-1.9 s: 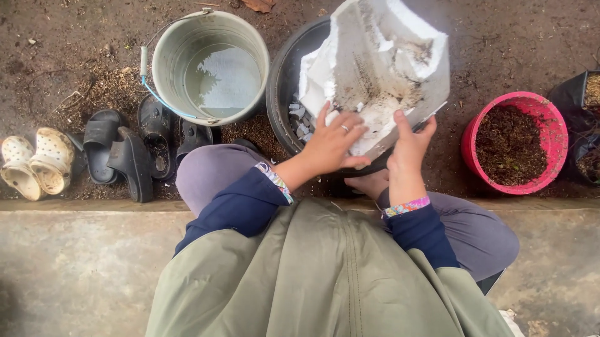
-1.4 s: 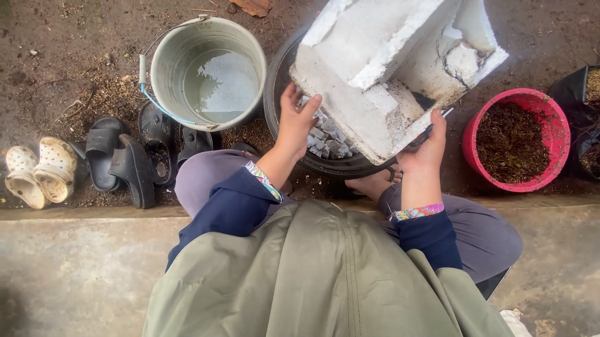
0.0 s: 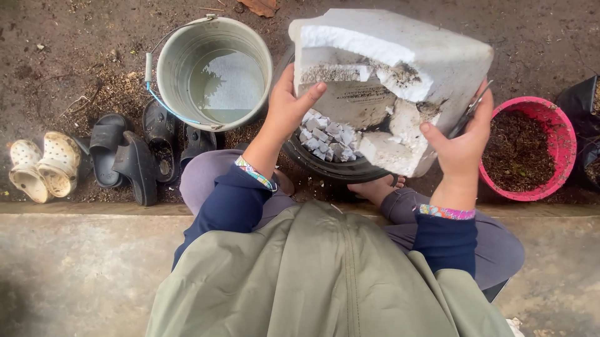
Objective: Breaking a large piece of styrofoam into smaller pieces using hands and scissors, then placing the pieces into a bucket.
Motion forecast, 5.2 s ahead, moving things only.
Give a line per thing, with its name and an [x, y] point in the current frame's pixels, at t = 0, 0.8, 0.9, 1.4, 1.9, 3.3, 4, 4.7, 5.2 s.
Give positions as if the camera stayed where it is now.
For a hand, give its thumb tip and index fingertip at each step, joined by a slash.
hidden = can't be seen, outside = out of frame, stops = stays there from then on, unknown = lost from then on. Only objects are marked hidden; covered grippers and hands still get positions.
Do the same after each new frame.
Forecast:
large white styrofoam piece: [398, 82] [389, 72] [388, 80] [371, 92] [381, 96] [377, 85] [381, 87] [376, 93] [377, 91]
black and orange scissors: [472, 108] [454, 108] [443, 109] [393, 121] [416, 121] [366, 93] [372, 82] [378, 73] [380, 84]
left hand: [323, 85]/[312, 62] [326, 109]/[333, 90] [321, 115]/[330, 96] [328, 97]/[318, 73] [341, 103]/[333, 77] [345, 74]/[337, 82] [346, 79]/[337, 85] [349, 77]/[340, 84] [352, 83]/[339, 83]
right hand: [424, 120]/[480, 77] [431, 112]/[449, 92] [427, 111]/[444, 96] [383, 122]/[398, 109] [407, 129]/[418, 114] [374, 82]/[375, 83] [354, 84]/[358, 96] [386, 43]/[388, 45] [378, 71]/[389, 77]

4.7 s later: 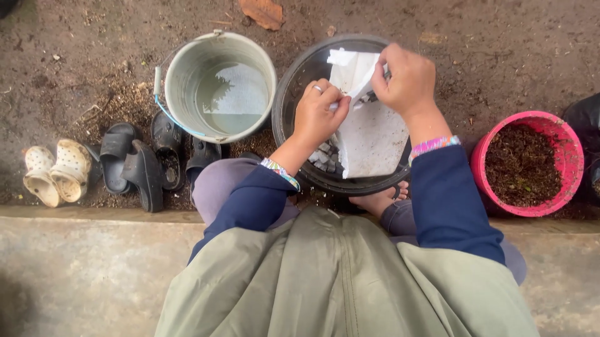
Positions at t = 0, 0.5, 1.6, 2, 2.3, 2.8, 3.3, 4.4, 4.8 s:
black and orange scissors: [375, 91] [376, 103] [388, 134] [385, 131] [382, 130] [375, 132] [374, 124] [358, 113] [363, 123]
left hand: [346, 95]/[338, 101] [350, 101]/[336, 100] [352, 99]/[344, 97] [348, 99]/[342, 98] [348, 100]/[341, 97] [350, 97]/[349, 89] [347, 93]/[351, 93] stops
right hand: [383, 62]/[386, 64] [374, 90]/[385, 96] [400, 130]/[405, 133] [385, 129]/[396, 124] [382, 126]/[396, 116] [376, 129]/[387, 119] [376, 119]/[383, 112] [356, 110]/[360, 104] [358, 116]/[364, 111]

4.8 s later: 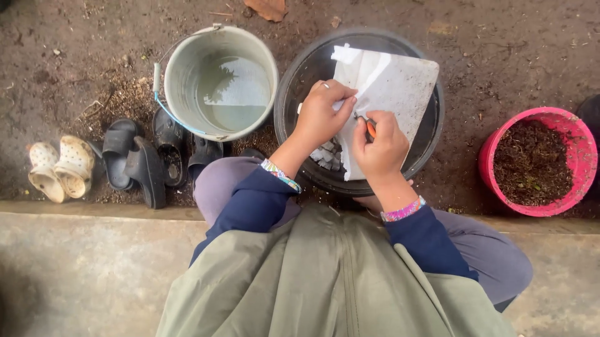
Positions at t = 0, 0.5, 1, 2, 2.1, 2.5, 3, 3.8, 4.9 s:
black and orange scissors: [367, 126] [387, 93] [382, 100] [373, 143] [379, 145] [369, 142] [369, 125] [371, 121] [379, 140]
left hand: [354, 98]/[355, 96] [358, 96]/[359, 96] [357, 104]/[353, 97] [352, 99]/[351, 94] [353, 100]/[350, 94] [353, 100]/[345, 88] [353, 101]/[351, 96] stops
right hand: [362, 119]/[369, 114] [381, 84]/[393, 89] [376, 90]/[385, 98] [372, 137]/[372, 141] [382, 139]/[380, 143] [378, 137]/[377, 137] [371, 115]/[375, 122] [374, 106]/[374, 115] [389, 129]/[377, 130]

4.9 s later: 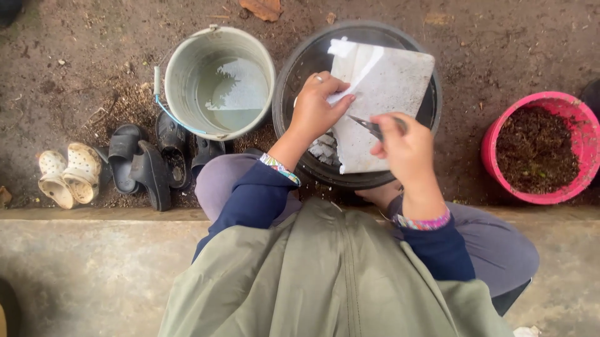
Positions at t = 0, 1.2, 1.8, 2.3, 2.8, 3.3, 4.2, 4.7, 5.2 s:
black and orange scissors: [374, 128] [356, 130] [368, 112] [365, 116] [354, 139] [337, 154] [393, 154] [373, 124] [371, 124]
left hand: [350, 96]/[346, 88] [351, 95]/[346, 89] [349, 98]/[344, 90] [345, 95]/[341, 88] [349, 100]/[344, 93] [349, 99]/[343, 92] [346, 96]/[346, 91] [330, 88]/[334, 84] [337, 86]/[336, 90]
right hand: [384, 117]/[372, 119] [351, 121]/[353, 128] [370, 95]/[367, 107] [361, 105]/[363, 119] [348, 141]/[354, 134] [338, 151]/[345, 133] [391, 156]/[391, 146] [373, 123]/[381, 125] [372, 124]/[377, 125]

